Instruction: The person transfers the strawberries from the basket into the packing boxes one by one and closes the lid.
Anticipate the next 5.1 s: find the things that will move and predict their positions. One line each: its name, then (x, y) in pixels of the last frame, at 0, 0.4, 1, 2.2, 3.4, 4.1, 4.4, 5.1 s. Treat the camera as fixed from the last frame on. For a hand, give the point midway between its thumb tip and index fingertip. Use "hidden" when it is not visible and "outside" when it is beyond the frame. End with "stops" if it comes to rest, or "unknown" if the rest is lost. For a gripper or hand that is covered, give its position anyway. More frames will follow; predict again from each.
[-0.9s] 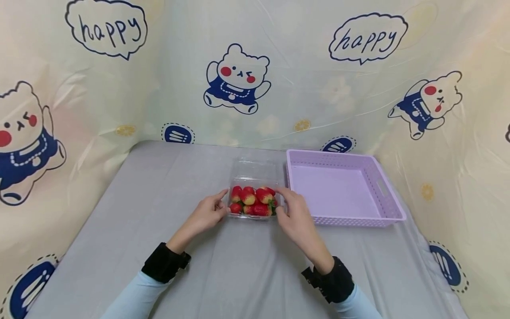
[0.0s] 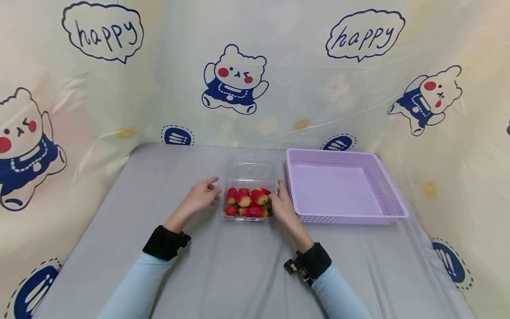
right hand: (269, 186) (268, 184) (267, 183) (269, 181) (273, 178) (274, 177) (268, 182) (268, 186)

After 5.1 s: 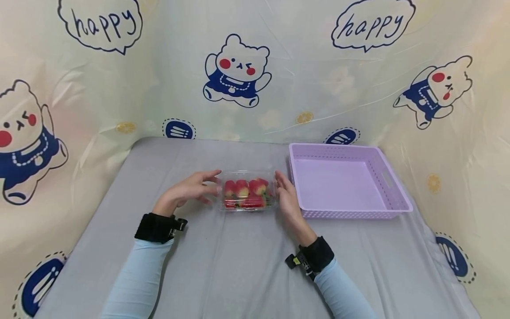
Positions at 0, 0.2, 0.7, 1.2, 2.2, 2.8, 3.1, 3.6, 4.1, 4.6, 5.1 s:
right hand: (271, 180) (272, 181) (267, 186) (266, 188) (266, 189) (266, 189) (266, 190) (266, 190) (267, 188) (265, 188) (265, 193)

